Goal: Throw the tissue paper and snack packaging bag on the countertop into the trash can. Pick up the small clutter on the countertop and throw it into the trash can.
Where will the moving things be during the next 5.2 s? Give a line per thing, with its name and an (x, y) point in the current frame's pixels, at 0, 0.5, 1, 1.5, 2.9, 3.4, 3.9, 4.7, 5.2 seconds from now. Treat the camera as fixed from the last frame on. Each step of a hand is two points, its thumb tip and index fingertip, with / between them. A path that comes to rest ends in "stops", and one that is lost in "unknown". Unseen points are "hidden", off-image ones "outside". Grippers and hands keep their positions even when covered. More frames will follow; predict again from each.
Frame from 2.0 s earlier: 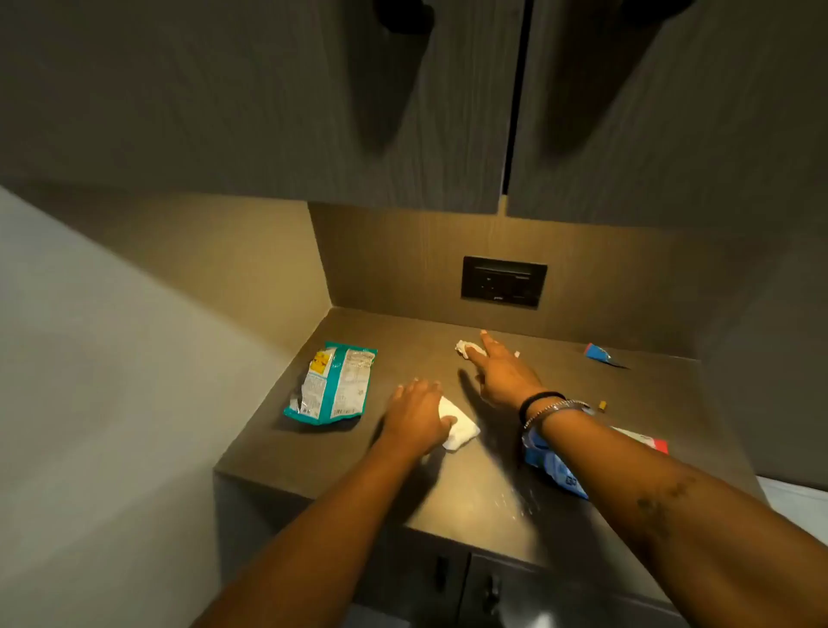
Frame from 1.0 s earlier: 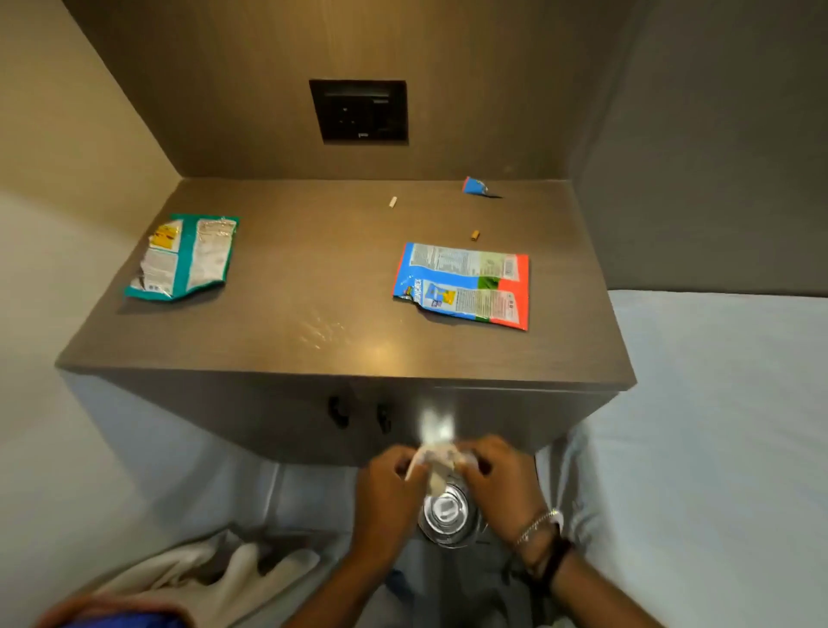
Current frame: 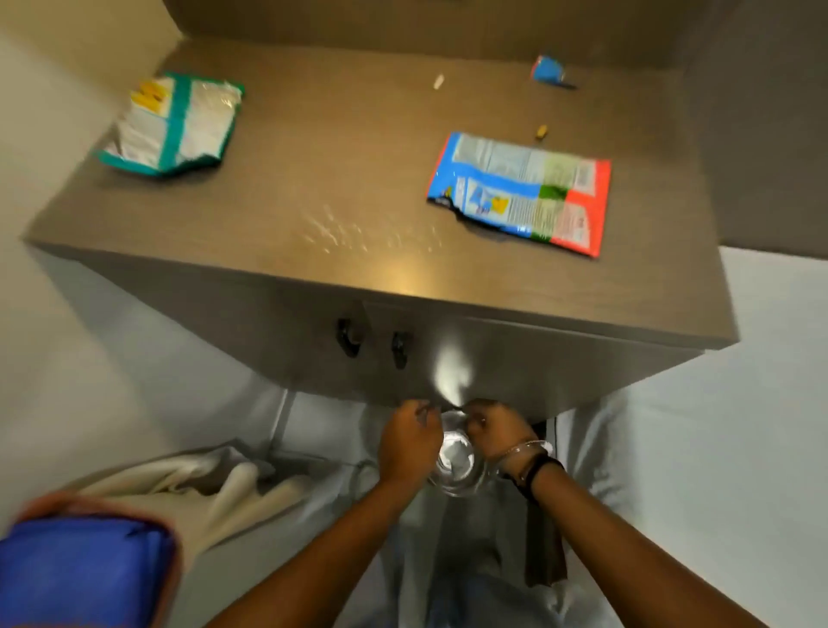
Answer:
blue and red snack bag: (521, 193) (547, 158) (505, 142) (491, 439) (475, 476) (468, 457) (466, 447) stops
teal snack bag: (173, 124) (173, 124) (173, 124) (173, 124) (419, 472) (431, 467) (435, 461) (458, 430) (458, 430)
left hand: (433, 412)/(437, 417) (449, 178)/(445, 149) (430, 139)/(431, 116) (319, 221)/(312, 191) (386, 476)/(411, 469) (425, 456)/(429, 458) (429, 450)/(430, 457) (450, 118)/(439, 105) (434, 88)/(419, 90)
right hand: (470, 421)/(462, 420) (509, 211)/(521, 165) (546, 181)/(545, 194) (508, 455)/(504, 446) (475, 485)/(477, 473) (470, 466)/(473, 467) (473, 462)/(486, 455) (539, 172)/(532, 178) (531, 127)/(542, 151)

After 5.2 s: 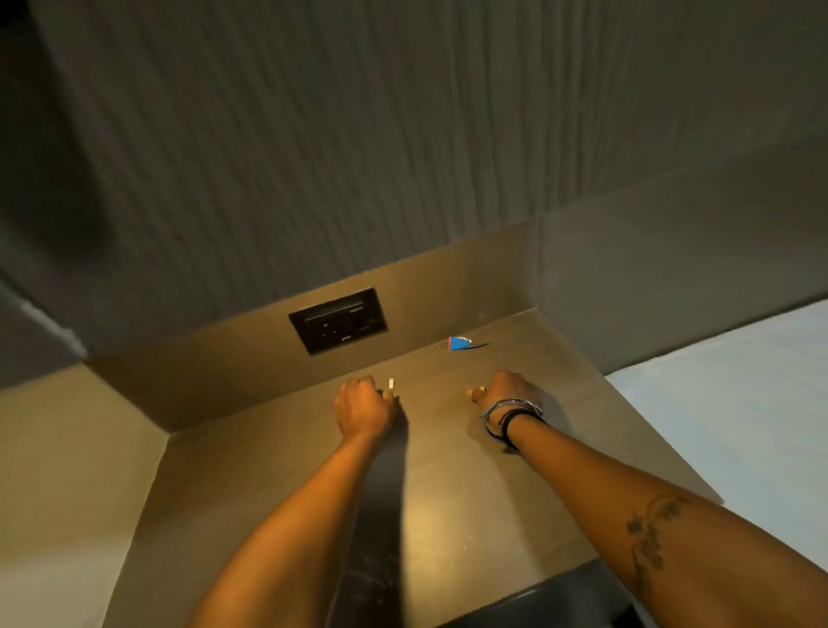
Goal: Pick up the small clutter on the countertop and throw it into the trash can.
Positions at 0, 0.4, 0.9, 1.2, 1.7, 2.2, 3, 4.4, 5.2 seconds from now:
left hand: (388, 390)/(375, 392) (391, 386)/(382, 395) (535, 538)/(532, 564) outside outside (530, 531)/(504, 514) (446, 407)/(412, 391) outside outside
right hand: (473, 389)/(490, 403) (491, 391)/(491, 398) (530, 501)/(545, 506) outside (603, 626)/outside (537, 506)/(532, 503) (466, 358)/(459, 359) outside outside

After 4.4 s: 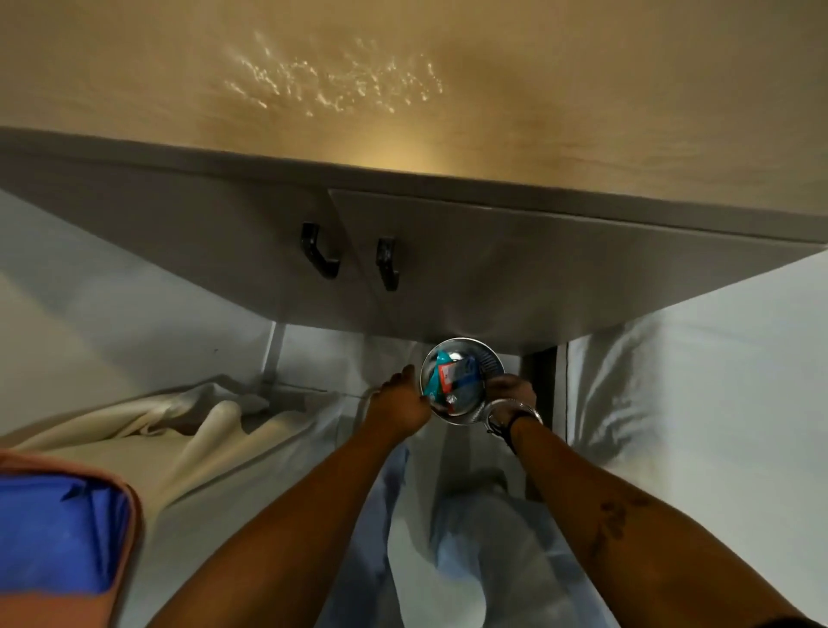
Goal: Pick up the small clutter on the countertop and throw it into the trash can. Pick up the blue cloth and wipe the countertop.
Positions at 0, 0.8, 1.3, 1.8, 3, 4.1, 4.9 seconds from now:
blue cloth: (58, 533) (58, 533) (36, 526) (1, 505) (488, 442) outside (236, 47)
metal mesh trash can: (461, 379) (461, 379) (461, 379) (461, 379) (456, 384) (278, 393) (308, 370)
left hand: (428, 397)/(411, 371) (130, 479)/(101, 445) unknown
right hand: (488, 393)/(488, 390) (265, 437)/(268, 409) (13, 541)/(29, 497) outside (491, 436)/(490, 425) (433, 10)/outside (230, 49)/(233, 63)

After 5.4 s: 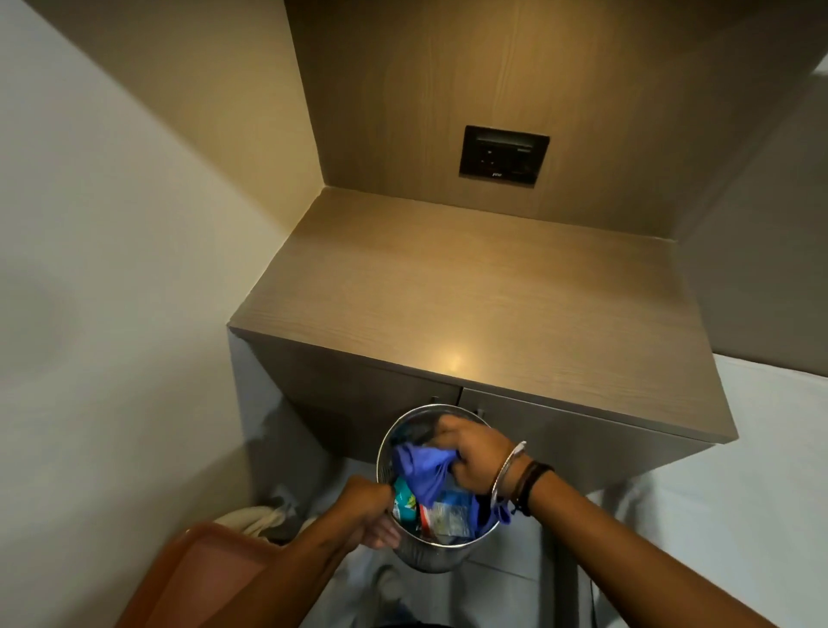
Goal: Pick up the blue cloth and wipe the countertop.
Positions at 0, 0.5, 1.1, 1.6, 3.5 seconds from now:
blue cloth: (430, 471) (473, 342) (474, 492) (531, 561) (206, 600)
metal mesh trash can: (437, 489) (443, 478) (457, 508) (482, 543) (434, 577)
left hand: (391, 499)/(398, 526) (390, 503)/(398, 526) (420, 543)/(425, 558) (472, 588)/(471, 595) (180, 623)/outside
right hand: (447, 462)/(433, 461) (479, 351)/(464, 335) (490, 484)/(473, 479) (532, 553)/(529, 536) (239, 582)/(229, 562)

